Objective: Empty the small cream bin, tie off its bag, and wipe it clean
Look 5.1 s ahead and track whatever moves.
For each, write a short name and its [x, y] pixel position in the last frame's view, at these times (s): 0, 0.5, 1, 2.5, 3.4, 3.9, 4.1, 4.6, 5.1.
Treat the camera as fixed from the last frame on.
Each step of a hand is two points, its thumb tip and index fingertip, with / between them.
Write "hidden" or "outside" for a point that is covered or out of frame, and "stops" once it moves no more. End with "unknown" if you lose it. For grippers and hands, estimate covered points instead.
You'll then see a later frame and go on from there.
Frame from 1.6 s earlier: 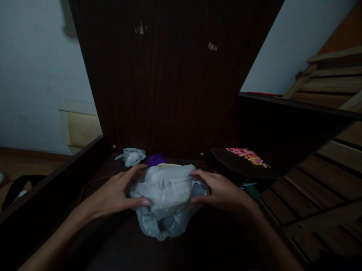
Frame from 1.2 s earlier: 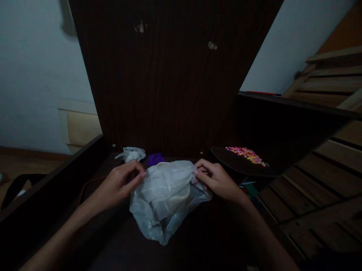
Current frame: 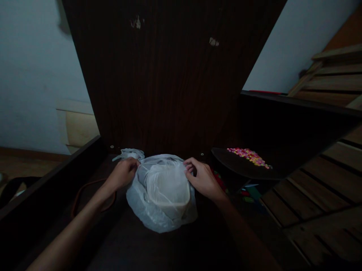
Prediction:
white plastic liner bag: [162, 193] [170, 203] [164, 201] [170, 203] [165, 207] [165, 206] [165, 206] [164, 206] [167, 207]
left hand: [136, 168]/[139, 169] [156, 209]/[162, 197] [147, 222]/[156, 223] [162, 208]/[169, 192] [166, 200]/[170, 200] [167, 199]/[173, 198] [169, 201]/[173, 199] [159, 197]/[174, 192] [166, 193]/[177, 184]
right hand: [187, 172]/[183, 167] [199, 199]/[194, 199] [191, 211]/[188, 214] [188, 182]/[187, 178] [177, 213]/[178, 209] [176, 215]/[176, 207] [176, 214]/[175, 208] [179, 214]/[178, 206] [185, 225]/[186, 182]

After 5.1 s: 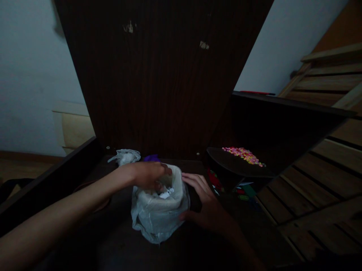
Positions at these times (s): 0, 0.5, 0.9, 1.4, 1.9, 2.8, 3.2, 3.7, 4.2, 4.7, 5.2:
white plastic liner bag: [160, 205] [160, 203] [161, 203] [160, 200] [165, 201] [167, 203] [169, 203] [166, 204] [163, 199] stops
left hand: [160, 191]/[170, 183] [154, 219]/[149, 180] [150, 219]/[151, 196] [154, 206]/[155, 183] [146, 191]/[144, 195] [154, 174]/[158, 174] [164, 193]/[149, 165] [160, 209]/[149, 166] [148, 220]/[154, 194] [147, 221]/[145, 177] [154, 221]/[147, 173]
right hand: [176, 222]/[179, 180] [172, 222]/[175, 181] [185, 211]/[180, 176] [175, 167]/[172, 168] [189, 176]/[190, 178] [187, 171]/[188, 175] [195, 177]/[186, 161] [175, 214]/[172, 189] [183, 211]/[179, 205] [167, 185]/[162, 188] [158, 186]/[153, 183]

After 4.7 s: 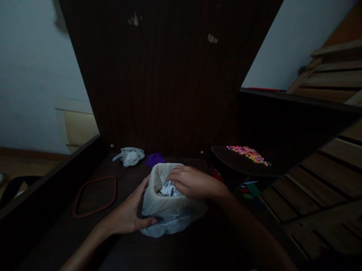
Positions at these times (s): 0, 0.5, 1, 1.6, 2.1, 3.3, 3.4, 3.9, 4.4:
white plastic liner bag: [169, 200] [169, 200] [169, 201] [169, 200] [169, 201] [167, 193] [166, 193] [167, 193] [168, 189]
left hand: [154, 219]/[150, 176] [161, 219]/[152, 171] [158, 180]/[157, 164] [154, 179]/[158, 164] [154, 182]/[160, 167] [146, 218]/[150, 202] [140, 215]/[149, 204] [140, 199]/[142, 181] [153, 175]/[159, 172]
right hand: [174, 184]/[168, 186] [164, 185]/[159, 182] [165, 186]/[162, 184] [161, 188]/[160, 187] [160, 193]/[163, 192] [192, 204]/[189, 191] [190, 204]/[189, 198] [194, 186]/[189, 179] [188, 174]/[178, 169]

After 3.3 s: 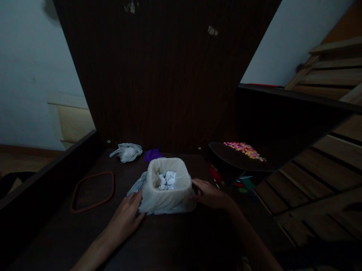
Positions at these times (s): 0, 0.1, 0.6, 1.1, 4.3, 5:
left hand: [144, 212]/[148, 196] [139, 209]/[147, 199] [138, 194]/[140, 177] [151, 171]/[157, 168] [162, 209]/[164, 178] [166, 208]/[157, 170]
right hand: [189, 198]/[186, 186] [187, 198]/[186, 192] [191, 181]/[187, 174] [186, 169]/[176, 164] unknown

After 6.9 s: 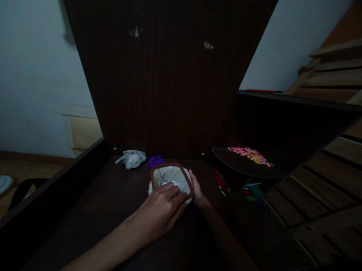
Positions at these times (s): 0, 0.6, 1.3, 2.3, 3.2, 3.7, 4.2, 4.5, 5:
white plastic liner bag: [171, 182] [171, 182] [171, 182] [171, 182] [171, 182] [171, 182] [171, 182] [168, 193] [182, 176]
small cream bin: [171, 188] [173, 191] [171, 193] [171, 194] [171, 192] [171, 192] [171, 192] [171, 193] [182, 177]
brown bin rim ring: [172, 183] [173, 181] [165, 151] [171, 184] [171, 184] [171, 184] [171, 185] [171, 185] [183, 167]
left hand: [185, 203]/[188, 201] [181, 199]/[190, 196] [146, 165]/[152, 164] [155, 190]/[165, 174] [161, 193]/[164, 165] [163, 194]/[164, 165] [163, 196]/[164, 166] [157, 215]/[156, 167] [184, 192]/[180, 164]
right hand: [187, 170]/[175, 176] [187, 171]/[178, 173] [190, 169]/[179, 173] [190, 170]/[176, 172] [187, 171]/[176, 172] [187, 171]/[175, 171] [187, 171]/[175, 171] [188, 170]/[177, 172] [196, 154]/[184, 159]

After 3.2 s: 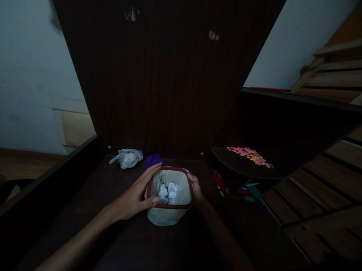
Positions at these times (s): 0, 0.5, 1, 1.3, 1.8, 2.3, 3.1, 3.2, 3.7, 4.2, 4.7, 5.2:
white plastic liner bag: [169, 196] [169, 196] [169, 196] [169, 197] [181, 179] [185, 160] stops
small cream bin: [169, 196] [169, 196] [169, 196] [169, 197] [181, 179] [185, 160] stops
brown bin rim ring: [170, 187] [169, 187] [170, 188] [170, 188] [182, 168] [186, 151] stops
left hand: [159, 198]/[162, 167] [161, 199]/[162, 166] [161, 202]/[162, 167] [154, 223]/[153, 168] [182, 195]/[179, 165] [187, 170]/[180, 147] [163, 164]/[156, 147] [156, 166]/[153, 151] [149, 205]/[154, 190] [147, 210]/[155, 189] stops
right hand: [186, 173]/[175, 173] [186, 173]/[174, 172] [187, 173]/[174, 172] [188, 172]/[176, 173] [196, 155]/[184, 160] [198, 143]/[189, 148] [217, 151]/[209, 151] [210, 156]/[206, 153] [163, 205]/[164, 189] [163, 206]/[163, 189] unknown

